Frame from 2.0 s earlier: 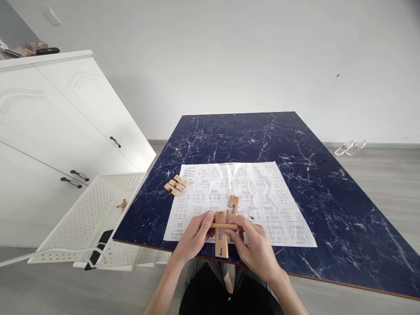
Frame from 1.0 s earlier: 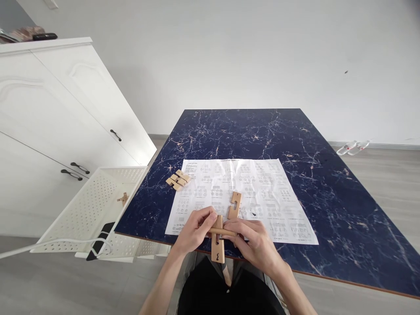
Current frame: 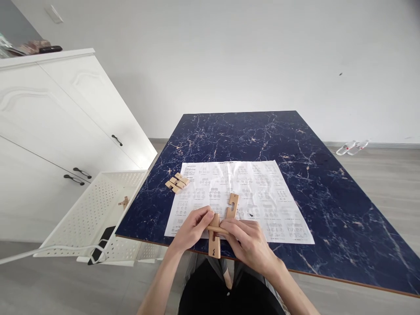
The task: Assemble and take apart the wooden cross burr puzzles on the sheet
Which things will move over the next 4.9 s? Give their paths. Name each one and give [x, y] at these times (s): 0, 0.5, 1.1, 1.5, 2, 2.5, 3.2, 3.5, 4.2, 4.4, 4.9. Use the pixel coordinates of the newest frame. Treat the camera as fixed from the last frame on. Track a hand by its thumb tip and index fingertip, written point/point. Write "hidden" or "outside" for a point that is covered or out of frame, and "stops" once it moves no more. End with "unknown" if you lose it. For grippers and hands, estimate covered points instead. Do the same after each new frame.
brown wooden cross puzzle: [215, 234] [215, 237] [214, 235] [212, 227] [212, 224] [214, 215] [215, 217] [215, 218] [216, 218] [213, 218] [213, 214]
brown notched wooden slat: [232, 207] [232, 207] [232, 207] [230, 210] [236, 210] [224, 213] [226, 215] [227, 214] [226, 215] [221, 217] [212, 218]
left hand: [215, 212]/[205, 227] [215, 213]/[205, 228] [213, 212]/[205, 229] [209, 207]/[207, 225] [207, 205]/[205, 222] [207, 207]/[211, 213] [210, 210]/[213, 213] [209, 211]/[213, 214] [208, 210]/[212, 215] [209, 210]/[212, 213] [206, 209]/[211, 210]
right hand: [224, 230]/[217, 231] [223, 233]/[217, 233] [222, 234]/[220, 228] [230, 220]/[229, 200] [231, 217]/[237, 199] [219, 222]/[229, 202] [221, 226]/[231, 203] [220, 226]/[229, 203] [220, 226]/[227, 205] [215, 229]/[226, 204] [203, 229]/[218, 204]

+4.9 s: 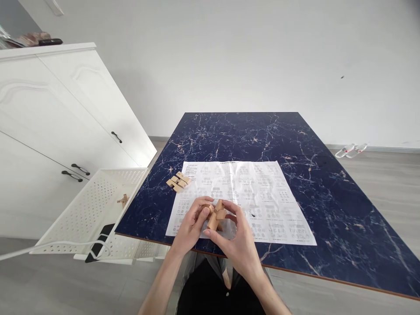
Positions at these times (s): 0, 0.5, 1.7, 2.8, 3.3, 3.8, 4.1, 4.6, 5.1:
brown wooden cross puzzle: [216, 214] [215, 213] [211, 215] [230, 217] [294, 180] [299, 179] stops
brown notched wooden slat: [215, 217] [213, 216] [208, 217] [228, 220] [294, 180] [299, 179] stops
pale notched wooden block: [174, 186] [174, 186] [174, 186] [174, 186] [174, 186] [175, 184] [202, 189] [225, 199] [222, 196]
pale notched wooden block: [182, 177] [182, 177] [182, 177] [182, 177] [182, 177] [180, 178] [211, 182] [237, 196] [238, 194]
pale notched wooden block marked 2: [178, 181] [178, 181] [178, 181] [178, 181] [178, 181] [178, 181] [206, 185] [229, 198] [230, 198]
left hand: [209, 208]/[213, 209] [206, 206]/[214, 203] [203, 205]/[210, 200] [213, 205]/[224, 207] [189, 188]/[172, 173] [187, 182]/[175, 171] [216, 192]/[204, 174] [240, 210]/[232, 183] [226, 208]/[219, 187]
right hand: [206, 228]/[221, 203] [206, 225]/[219, 203] [200, 230]/[212, 204] [223, 237]/[238, 206] [284, 184]/[302, 173] [301, 174]/[314, 167] [250, 182]/[249, 178] [240, 189]/[238, 183] [237, 205]/[233, 186]

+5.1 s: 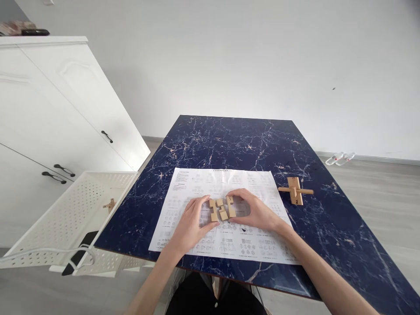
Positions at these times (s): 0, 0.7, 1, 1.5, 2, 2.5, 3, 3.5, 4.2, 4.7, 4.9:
pale notched wooden block: [213, 210] [211, 225] [211, 223] [215, 191] [220, 177] [226, 176] [233, 178] [237, 180] [237, 183] stops
pale notched wooden block: [231, 207] [243, 200] [247, 197] [248, 187] [242, 182] [234, 182] [229, 184] [231, 187] stops
left hand: [217, 221]/[211, 198] [225, 228]/[211, 215] [217, 218]/[209, 219] [219, 188]/[218, 193] [221, 181]/[223, 178] [225, 183]/[229, 175] [229, 191]/[231, 180] [231, 195]/[234, 179] [232, 189]/[232, 181] [234, 192]/[231, 175] [234, 192]/[231, 176]
right hand: [229, 219]/[226, 197] [242, 194]/[246, 204] [249, 190]/[248, 200] [249, 187]/[243, 190] [242, 186]/[238, 190] [238, 187]/[233, 192] [234, 188]/[231, 192] [237, 185]/[236, 198] [237, 184]/[237, 201] [236, 186]/[233, 188] [235, 189]/[233, 187]

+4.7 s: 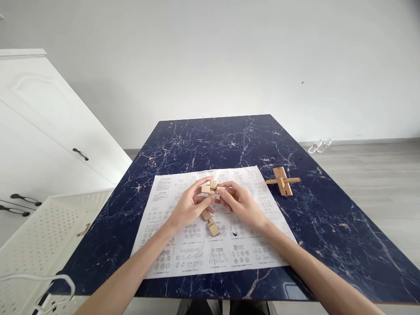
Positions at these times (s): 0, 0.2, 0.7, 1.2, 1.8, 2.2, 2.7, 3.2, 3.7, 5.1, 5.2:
pale notched wooden block: [213, 186] [212, 185] [214, 189] [216, 192] [218, 197] [218, 198] [218, 198] [206, 184] [202, 180] [214, 195] [214, 195]
pale notched wooden block: [211, 191] [212, 189] [211, 191] [211, 193] [215, 191] [213, 193] [214, 193] [204, 181] [200, 177] [208, 186] [209, 186]
pale notched wooden block marked 2: [211, 223] [211, 223] [211, 223] [211, 223] [211, 223] [211, 223] [211, 223] [211, 223] [211, 223] [219, 187] [220, 187]
left hand: [217, 196]/[214, 177] [217, 196]/[214, 179] [218, 200]/[216, 183] [219, 203]/[218, 187] [224, 213]/[219, 185] [224, 214]/[218, 187] [223, 215]/[218, 185] [212, 192]/[207, 179] [210, 190]/[201, 173] [223, 204]/[214, 179] [223, 205]/[214, 180]
right hand: [218, 189]/[217, 191] [218, 192]/[217, 190] [219, 190]/[220, 197] [220, 191]/[223, 201] [223, 186]/[232, 203] [221, 190]/[228, 203] [222, 189]/[227, 202] [222, 189]/[226, 200] [209, 241]/[211, 220] [223, 195]/[228, 193] [223, 196]/[227, 193]

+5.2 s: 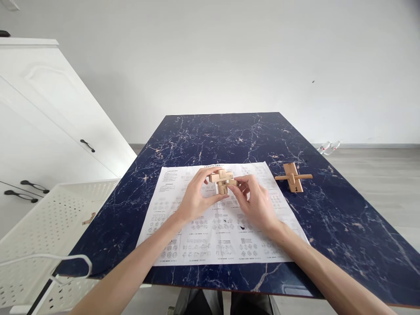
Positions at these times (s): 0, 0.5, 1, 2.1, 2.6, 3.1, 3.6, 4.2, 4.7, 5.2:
pale notched wooden block: [222, 186] [224, 189] [224, 190] [225, 192] [225, 191] [226, 192] [224, 191] [224, 192] [226, 193] [224, 188]
left hand: [231, 196]/[223, 170] [232, 200]/[226, 174] [230, 201]/[226, 176] [231, 203]/[226, 177] [230, 202]/[226, 177] [230, 202]/[225, 177] [230, 202]/[224, 177] [229, 201]/[225, 177] [230, 203]/[226, 178] [231, 200]/[223, 175]

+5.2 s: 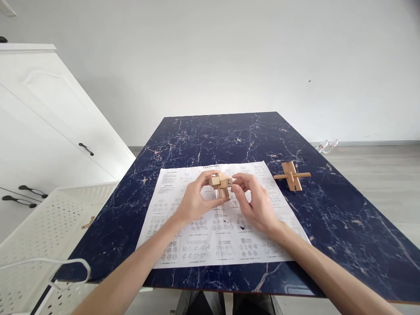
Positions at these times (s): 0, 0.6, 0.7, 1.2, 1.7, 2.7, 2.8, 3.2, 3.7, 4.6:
brown wooden cross puzzle: [292, 176] [292, 176] [292, 176] [292, 176] [292, 176] [292, 176] [292, 176] [292, 176] [292, 176] [301, 189]
brown notched wooden slat: [292, 176] [292, 176] [292, 176] [292, 176] [292, 176] [292, 176] [292, 176] [292, 176] [292, 176] [301, 189]
pale notched wooden block: [223, 189] [223, 189] [223, 190] [223, 191] [224, 190] [263, 167] stops
pale notched wooden block: [217, 181] [217, 181] [217, 182] [219, 187] [220, 187] [267, 167] stops
pale notched wooden block marked 2: [226, 182] [225, 181] [225, 182] [225, 184] [226, 185] [264, 167] stops
left hand: [230, 200]/[222, 175] [228, 205]/[227, 177] [227, 204]/[227, 177] [227, 208]/[227, 177] [228, 208]/[226, 175] [222, 185]/[219, 175] [221, 184]/[219, 176] [212, 192]/[213, 187] [139, 229]/[147, 220] [140, 233]/[147, 226]
right hand: [234, 187]/[233, 182] [232, 184]/[231, 184] [232, 185]/[231, 185] [232, 185]/[239, 200] [231, 181]/[233, 200] [253, 162]/[251, 172] [249, 163]/[247, 174] [232, 178]/[237, 189] [248, 187]/[250, 193] [315, 196]/[311, 196]

